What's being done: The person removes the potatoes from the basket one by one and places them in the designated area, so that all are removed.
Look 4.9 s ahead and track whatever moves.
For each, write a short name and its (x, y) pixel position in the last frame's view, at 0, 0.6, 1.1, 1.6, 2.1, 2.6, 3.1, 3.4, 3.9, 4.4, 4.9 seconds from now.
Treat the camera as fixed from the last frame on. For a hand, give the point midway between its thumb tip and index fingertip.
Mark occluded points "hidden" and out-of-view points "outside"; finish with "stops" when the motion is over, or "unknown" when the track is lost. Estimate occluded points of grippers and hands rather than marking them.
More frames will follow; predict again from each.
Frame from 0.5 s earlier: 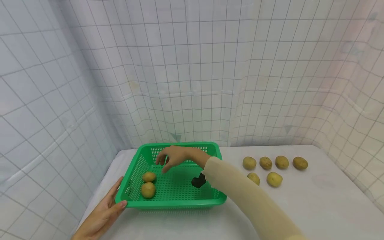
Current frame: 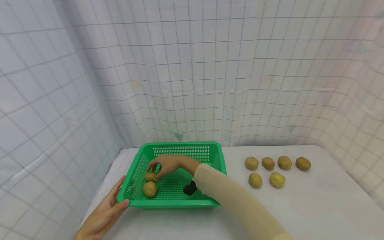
small oval potato: (150, 176) (151, 176) (153, 174) (154, 171) (161, 166) (170, 161) (178, 161) (179, 160) (184, 157) (188, 156) (194, 155)
right hand: (146, 176) (144, 177) (145, 175) (146, 171) (154, 166) (162, 161) (170, 160) (172, 160) (176, 156) (180, 155) (186, 154)

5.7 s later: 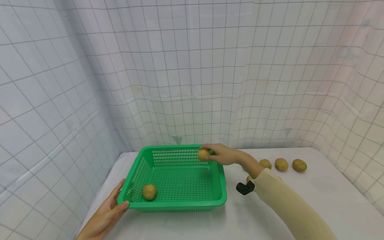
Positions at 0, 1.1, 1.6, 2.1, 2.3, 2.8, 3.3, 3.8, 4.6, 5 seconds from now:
small oval potato: (203, 155) (234, 154) (251, 156) (263, 161) (269, 162) (283, 170) (290, 176) (291, 178) stops
right hand: (195, 154) (226, 153) (243, 156) (255, 160) (262, 161) (275, 169) (282, 173) (283, 178) (282, 180) (283, 176)

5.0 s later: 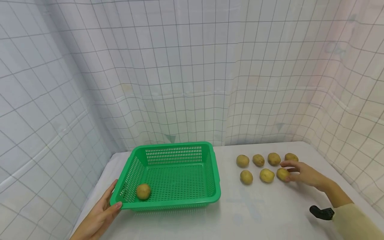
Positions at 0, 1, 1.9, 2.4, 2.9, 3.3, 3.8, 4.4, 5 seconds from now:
right hand: (276, 171) (265, 160) (246, 152) (236, 151) (226, 150) (216, 150) (202, 151) (180, 154) (157, 161)

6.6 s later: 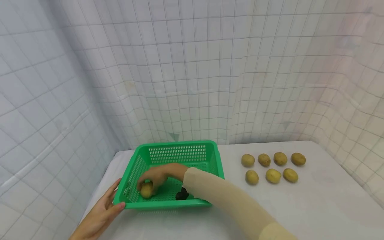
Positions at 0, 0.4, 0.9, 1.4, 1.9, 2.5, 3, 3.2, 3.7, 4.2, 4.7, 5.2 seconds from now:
round potato: (147, 191) (148, 189) (151, 180) (156, 174) (163, 169) (177, 167) (188, 164) (192, 163) (199, 162) (208, 158) (217, 155) (231, 154)
right hand: (140, 193) (140, 191) (142, 183) (147, 177) (156, 171) (168, 169) (180, 166) (182, 165) (190, 164) (198, 158) (209, 156) (222, 156)

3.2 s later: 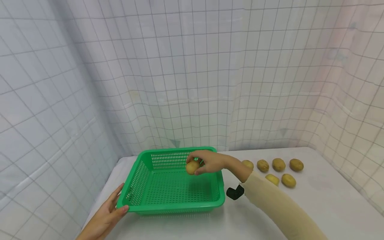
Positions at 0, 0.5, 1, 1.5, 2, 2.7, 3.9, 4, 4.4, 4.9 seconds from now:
round potato: (193, 167) (199, 167) (208, 163) (217, 160) (230, 159) (251, 162) (280, 166) (284, 168) (297, 172) (306, 179)
right hand: (184, 169) (191, 168) (199, 163) (209, 161) (222, 161) (242, 162) (272, 166) (276, 167) (289, 171) (297, 179)

